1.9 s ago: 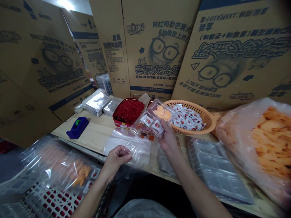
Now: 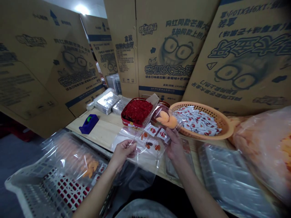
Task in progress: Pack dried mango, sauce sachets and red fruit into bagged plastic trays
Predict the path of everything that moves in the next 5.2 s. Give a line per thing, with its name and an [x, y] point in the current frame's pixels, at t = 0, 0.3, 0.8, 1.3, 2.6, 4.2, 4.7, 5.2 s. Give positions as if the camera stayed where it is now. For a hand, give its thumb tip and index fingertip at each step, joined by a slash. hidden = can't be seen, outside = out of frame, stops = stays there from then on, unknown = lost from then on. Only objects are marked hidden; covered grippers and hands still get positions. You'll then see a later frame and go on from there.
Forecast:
clear plastic snack tray: [157, 130] [158, 130] [158, 132] [159, 133] [149, 137] [140, 160] [124, 167] [83, 177]
clear plastic bag: [139, 163] [140, 168] [140, 168] [140, 168] [136, 170] [138, 167] [124, 164] [81, 175]
left hand: [137, 143]/[136, 143] [138, 144]/[138, 142] [139, 146]/[138, 136] [137, 145]/[136, 134] [139, 142]/[140, 142] unknown
right hand: [166, 129]/[168, 125] [166, 130]/[167, 125] [165, 132]/[167, 125] [165, 132]/[167, 127] [155, 131]/[155, 127] [147, 132]/[146, 133] [133, 145]/[132, 145] [120, 154]/[118, 146]

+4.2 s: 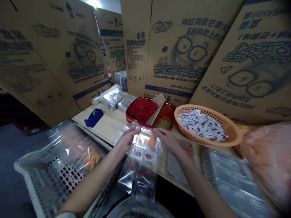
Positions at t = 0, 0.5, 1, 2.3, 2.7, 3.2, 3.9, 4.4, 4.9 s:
clear plastic snack tray: [144, 157] [126, 164] [86, 168] [95, 167] [96, 165] [98, 161] [91, 152] [92, 154] [92, 156]
clear plastic bag: [141, 163] [126, 161] [85, 166] [95, 167] [96, 164] [98, 161] [91, 152] [92, 154] [92, 156]
right hand: [153, 131]/[152, 131] [140, 142]/[139, 141] [125, 149]/[124, 141] [106, 157]/[103, 157] [107, 156]/[100, 149] [112, 160]/[108, 153] [111, 163]/[107, 155] [110, 164]/[108, 156] [109, 161]/[107, 160]

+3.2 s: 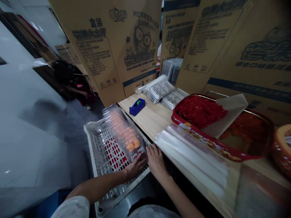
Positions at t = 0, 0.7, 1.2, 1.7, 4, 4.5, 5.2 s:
clear plastic snack tray: [135, 150] [129, 138] [130, 140] [130, 142] [131, 142] [128, 137] [128, 138]
clear plastic bag: [135, 149] [129, 138] [130, 140] [130, 142] [131, 142] [128, 137] [128, 138]
left hand: [141, 169]/[146, 165] [134, 153]/[140, 149] [136, 152]/[140, 148] [136, 157]/[136, 156] [129, 155]/[130, 155] [132, 149]/[139, 145] [136, 153]/[142, 151]
right hand: [150, 156]/[146, 147] [149, 159]/[146, 148] [149, 159]/[146, 150] [148, 156]/[145, 153] [138, 152]/[134, 147] [143, 167]/[142, 169] [287, 212]/[270, 193]

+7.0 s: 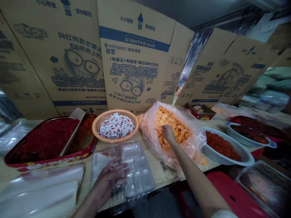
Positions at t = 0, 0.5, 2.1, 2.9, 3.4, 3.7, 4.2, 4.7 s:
clear plastic snack tray: [114, 174] [113, 170] [112, 175] [109, 177] [109, 182] [103, 180] [86, 180] [73, 181]
dried mango slice: hidden hidden [115, 155] [106, 160] [105, 164] [100, 165] [82, 162] [69, 162]
dried mango slice: hidden hidden hidden [113, 156] [105, 157] [100, 157] [92, 157] [79, 156]
left hand: [123, 170]/[120, 158] [122, 167]/[122, 157] [115, 174]/[117, 161] [109, 183]/[108, 167] [107, 191]/[111, 170] [100, 191]/[104, 173] [78, 194]/[87, 168] [67, 189]/[71, 165]
right hand: [162, 129]/[160, 127] [161, 124]/[161, 123] [157, 118]/[156, 117] [116, 160]/[109, 159] [108, 159]/[103, 163] [109, 168]/[100, 173] [116, 133]/[114, 131] [112, 127]/[113, 128]

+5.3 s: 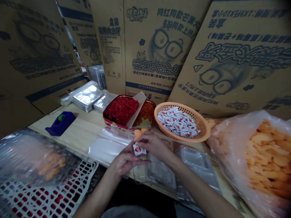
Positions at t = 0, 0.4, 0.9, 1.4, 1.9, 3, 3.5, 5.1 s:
clear plastic snack tray: [143, 155] [139, 155] [133, 150] [124, 150] [111, 147] [101, 142] [99, 140] [104, 139]
dried mango slice: [138, 134] [134, 135] [128, 133] [118, 133] [104, 133] [91, 132] [89, 129] [93, 128]
dried mango slice: [144, 131] [142, 134] [135, 132] [126, 131] [111, 131] [99, 129] [96, 126] [100, 125]
white and red sauce sachet: [139, 149] [135, 149] [129, 145] [119, 146] [104, 146] [92, 144] [91, 140] [95, 138]
white and red sauce sachet: hidden hidden hidden [132, 142] [119, 139] [107, 135] [104, 132] [109, 131]
orange-red fruit piece: hidden hidden hidden hidden hidden hidden [104, 138] [108, 143]
left hand: [138, 161]/[140, 140] [132, 159]/[136, 139] [127, 155]/[130, 136] [115, 157]/[119, 136] [100, 156]/[104, 136] [90, 153]/[92, 134] [91, 148]/[93, 130] [95, 146]/[97, 129]

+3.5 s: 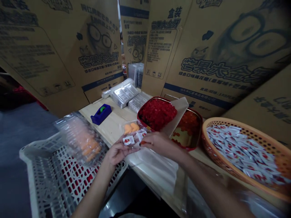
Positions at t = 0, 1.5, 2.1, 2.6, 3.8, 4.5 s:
clear plastic snack tray: [135, 143] [141, 143] [142, 142] [141, 142] [145, 148] [145, 149]
dried mango slice: [128, 128] [132, 128] [133, 128] [132, 128] [136, 131] [135, 133]
dried mango slice: [135, 127] [139, 127] [139, 126] [139, 126] [144, 131] [142, 131]
white and red sauce sachet: [128, 140] [133, 140] [134, 139] [132, 139] [138, 143] [136, 144]
white and red sauce sachet: [141, 135] [147, 136] [148, 135] [148, 136] [151, 140] [152, 142]
dark red fruit piece: hidden [143, 153] [144, 151] [143, 152] [150, 157] [147, 159]
orange-red fruit piece: [143, 143] [145, 149] [146, 148] [146, 148] [151, 154] [149, 156]
orange-red fruit piece: hidden hidden [152, 149] [151, 149] [157, 155] [156, 158]
left hand: [127, 148]/[130, 130] [132, 148]/[134, 130] [133, 147]/[135, 129] [132, 147]/[135, 131] [137, 152]/[141, 136] [135, 154]/[139, 135]

